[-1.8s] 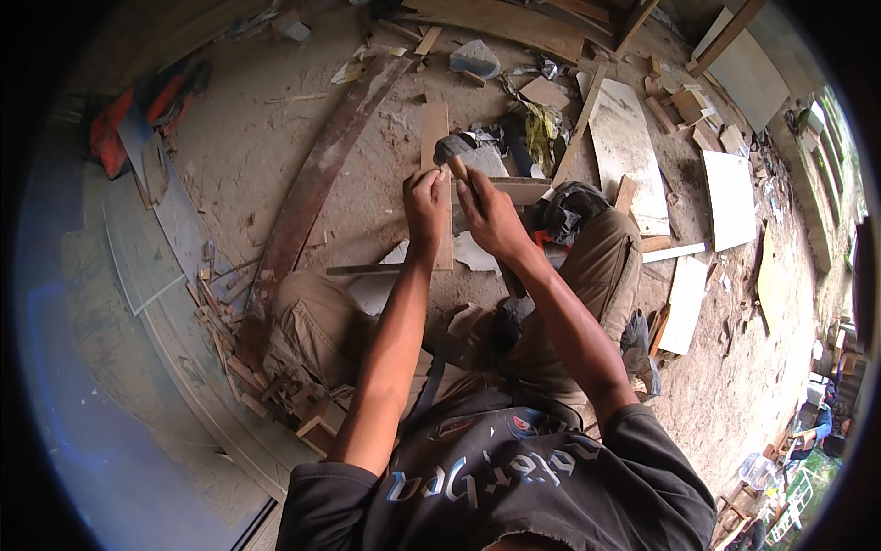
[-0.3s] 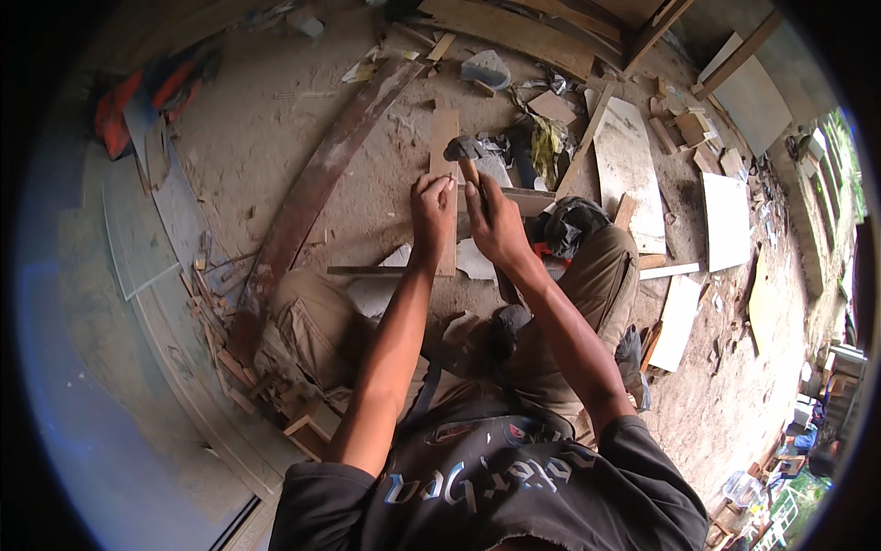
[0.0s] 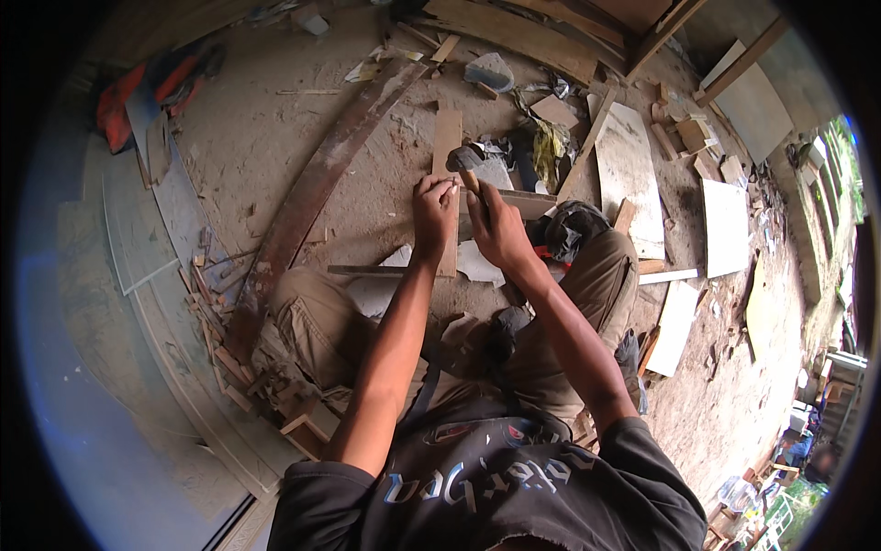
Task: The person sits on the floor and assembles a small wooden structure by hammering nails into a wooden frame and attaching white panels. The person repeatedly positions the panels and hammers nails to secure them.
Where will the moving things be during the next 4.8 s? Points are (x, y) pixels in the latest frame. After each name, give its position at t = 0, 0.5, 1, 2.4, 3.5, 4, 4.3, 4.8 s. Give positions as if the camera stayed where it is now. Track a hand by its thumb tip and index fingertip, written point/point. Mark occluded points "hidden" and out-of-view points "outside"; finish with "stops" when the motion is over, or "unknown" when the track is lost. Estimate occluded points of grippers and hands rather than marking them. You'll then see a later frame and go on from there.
claw hammer with wooden handle: (471, 179) (496, 179) (569, 198) (483, 184) (496, 233) (515, 233) (509, 232) (490, 236)
left hand: (451, 188)/(453, 182) (429, 182)/(422, 174) (431, 175)/(431, 184) (432, 176)/(431, 186) (440, 182)/(434, 186) (437, 182)/(421, 170) (448, 186)/(446, 176) (435, 191)/(442, 181)
right hand: (471, 199)/(475, 190) (483, 196)/(500, 198) (552, 196)/(557, 205) (474, 208)/(484, 210) (489, 258)/(490, 261) (505, 252)/(504, 247) (506, 253)/(496, 251) (490, 256)/(483, 253)

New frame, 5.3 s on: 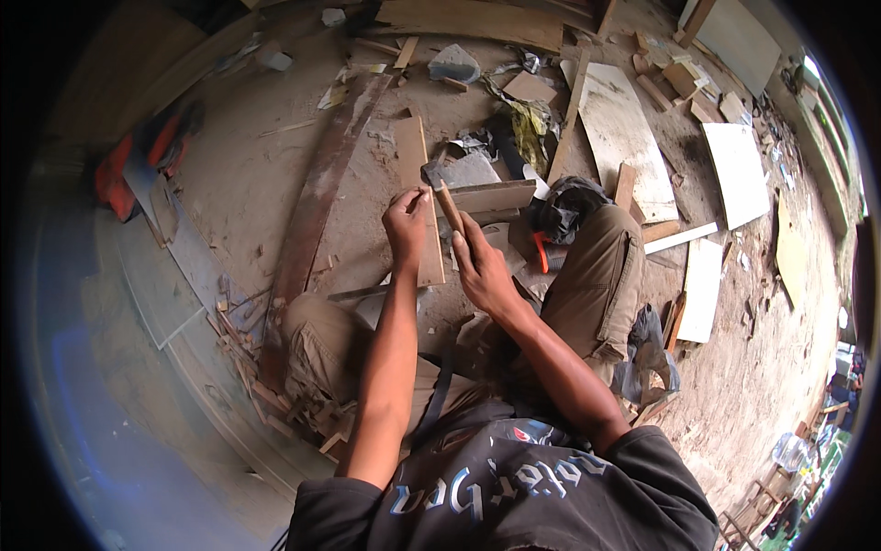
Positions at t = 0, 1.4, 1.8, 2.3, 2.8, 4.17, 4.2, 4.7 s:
claw hammer with wooden handle: (449, 208) (441, 196) (459, 202) (504, 193) (538, 162) (496, 171) (482, 176) (442, 205)
right hand: (458, 239)/(461, 218) (452, 230)/(458, 212) (462, 229)/(467, 220) (491, 222)/(506, 222) (518, 175)/(526, 183) (489, 209)/(500, 206) (478, 215)/(490, 211) (451, 231)/(465, 232)

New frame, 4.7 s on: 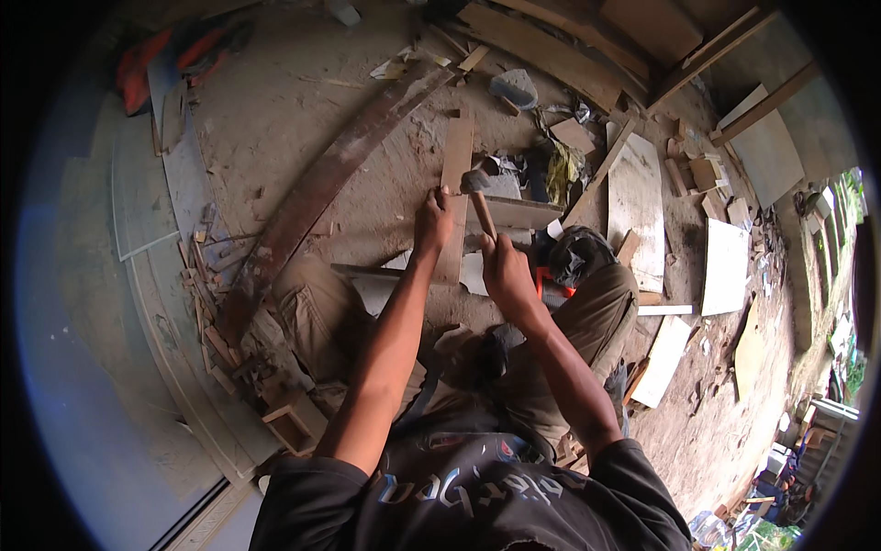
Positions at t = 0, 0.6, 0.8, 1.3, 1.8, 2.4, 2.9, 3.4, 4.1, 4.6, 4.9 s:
claw hammer with wooden handle: (483, 214) (487, 232) (495, 209) (510, 208) (506, 276) (661, 254) (615, 253) (646, 243) (612, 230) (621, 230) (616, 225)
wooden frame with white panels: (468, 215) (469, 214) (465, 215) (464, 215) (466, 212) (430, 240) (471, 345) (490, 343) (498, 325) (494, 313) (498, 304)
left hand: (445, 185)/(442, 192) (444, 186)/(442, 192) (443, 185)/(441, 192) (444, 185)/(442, 189) (440, 183)/(438, 187) (329, 173)/(370, 159) (341, 190)/(396, 174) (357, 196)/(401, 164) (360, 192)/(402, 170) (367, 186)/(408, 176) (359, 182)/(405, 171)
right hand: (485, 241)/(494, 246) (487, 262)/(497, 268) (484, 243)/(492, 239) (499, 245)/(503, 251) (499, 295)/(497, 314) (646, 279)/(612, 278) (601, 298)/(569, 286) (625, 274)/(589, 267) (609, 267)/(580, 241) (606, 261)/(588, 233) (605, 255)/(587, 227)

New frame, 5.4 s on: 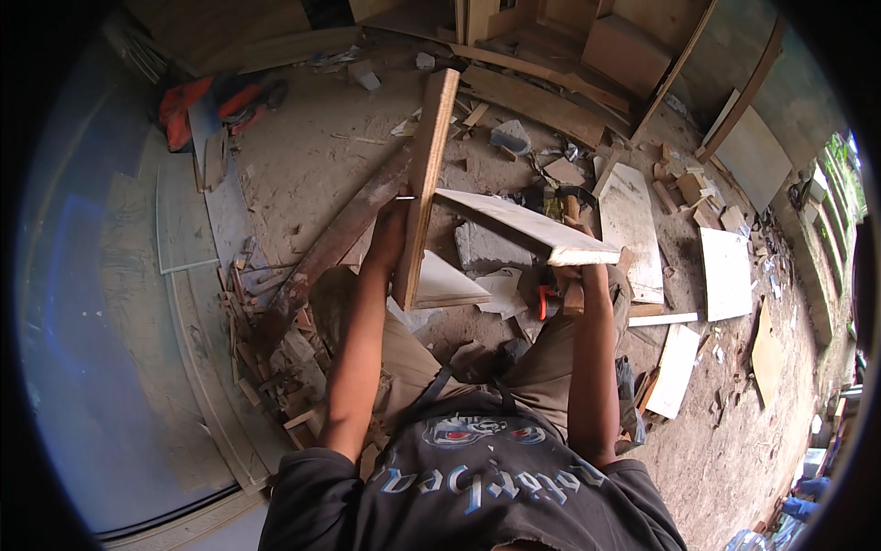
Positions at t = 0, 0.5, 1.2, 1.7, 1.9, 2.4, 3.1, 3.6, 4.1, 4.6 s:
claw hammer with wooden handle: (573, 215) (593, 261) (584, 260) (503, 233) (488, 219) (487, 186) (486, 226) (493, 217) (567, 287) (602, 257)
wooden frame with white panels: (458, 226) (450, 228) (478, 234) (479, 236) (478, 237) (478, 236) (479, 235) (484, 236) (457, 216) (421, 213)
left hand: (407, 190)/(423, 195) (437, 195)/(433, 203) (460, 207)/(456, 216) (456, 206)/(455, 215) (458, 208)/(456, 217) (459, 208)/(457, 219) (457, 207)/(459, 218) (460, 207)/(459, 221) (421, 202)/(433, 208) (355, 174)/(383, 155)
right hand: (581, 220)/(557, 223) (588, 252)/(573, 269) (577, 258)/(568, 272) (503, 256)/(509, 247) (487, 243)/(495, 235) (486, 214)/(492, 207) (485, 250)/(494, 254) (486, 243)/(495, 246) (550, 298)/(543, 313) (579, 272)/(570, 286)

